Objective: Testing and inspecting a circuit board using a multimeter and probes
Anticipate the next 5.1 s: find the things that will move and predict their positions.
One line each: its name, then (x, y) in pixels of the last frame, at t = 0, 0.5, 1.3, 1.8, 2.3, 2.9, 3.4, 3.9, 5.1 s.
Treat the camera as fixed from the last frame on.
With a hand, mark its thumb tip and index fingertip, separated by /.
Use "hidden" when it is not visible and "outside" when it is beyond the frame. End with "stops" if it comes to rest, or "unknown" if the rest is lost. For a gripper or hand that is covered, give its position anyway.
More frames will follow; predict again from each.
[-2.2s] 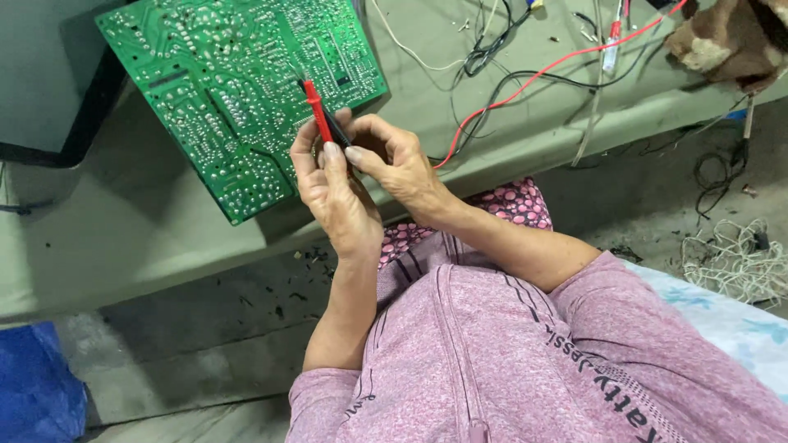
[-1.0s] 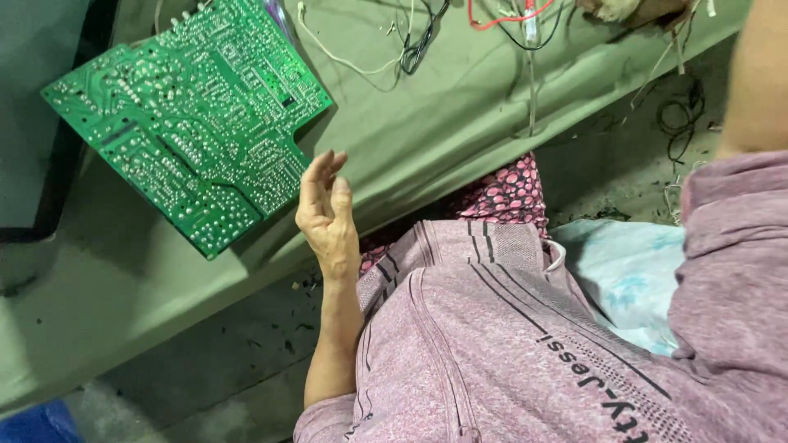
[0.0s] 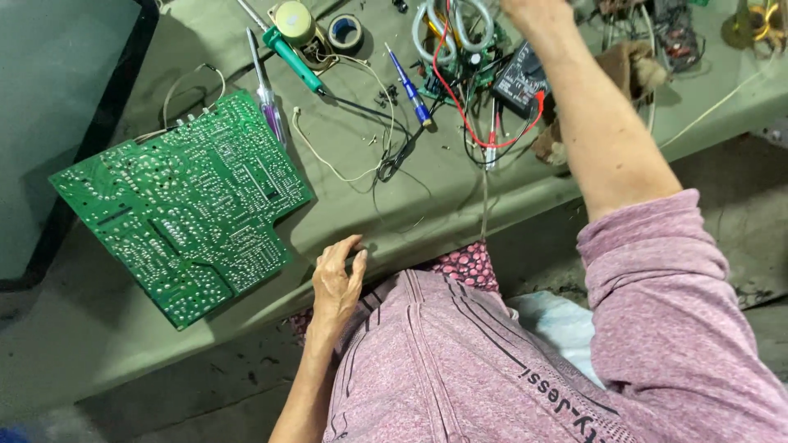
large green and brown circuit board: (187, 203) (187, 203) (187, 203) (192, 212) (186, 215) (156, 222) (159, 212) (184, 199) (75, 361)
left hand: (363, 253)/(361, 239) (364, 249)/(361, 235) (60, 348)/(40, 333) (38, 264)/(59, 241) (42, 256)/(49, 237) outside/(11, 279) outside/(15, 256) outside outside

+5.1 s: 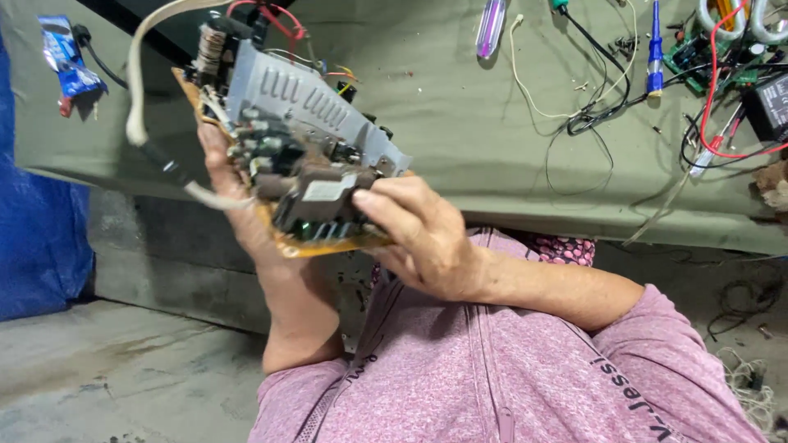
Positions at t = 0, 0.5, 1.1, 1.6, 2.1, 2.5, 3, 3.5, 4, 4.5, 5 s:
large green and brown circuit board: (293, 145) (277, 187) (279, 206) (284, 211) (321, 144) (363, 102) (413, 84) (443, 76) (536, 67) (599, 82) (608, 78)
left hand: (196, 123)/(240, 112) (188, 165)/(215, 155) (180, 209)/(200, 191) (190, 222)/(203, 214) (221, 141)/(247, 126) (273, 97)/(314, 70) (337, 49)/(350, 22) (395, 15)/outside outside (520, 51)/(522, 23) (523, 56)/(533, 47)
right hand: (363, 245)/(362, 199) (333, 312)/(310, 260) (332, 121)/(335, 101) (328, 128)/(333, 117) (385, 62)/(387, 48) (431, 30)/(435, 24) (483, 18)/(483, 8) (528, 0)/outside outside outside outside

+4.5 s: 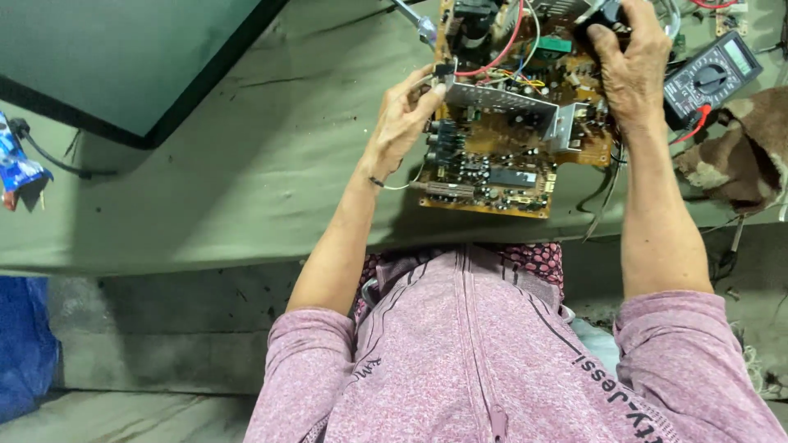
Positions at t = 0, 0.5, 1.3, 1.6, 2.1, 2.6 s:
large green and brown circuit board: (517, 105) (526, 98) hidden hidden (532, 104) (533, 98)
purple-handled screwdriver: (422, 26) (422, 26) (422, 26) (443, 34) (453, 13) (470, 3)
left hand: (442, 89)/(440, 63) (449, 89)/(457, 79) (413, 42)/(419, 16) (443, 18)/(438, 17) (454, 13)/(454, 3) outside

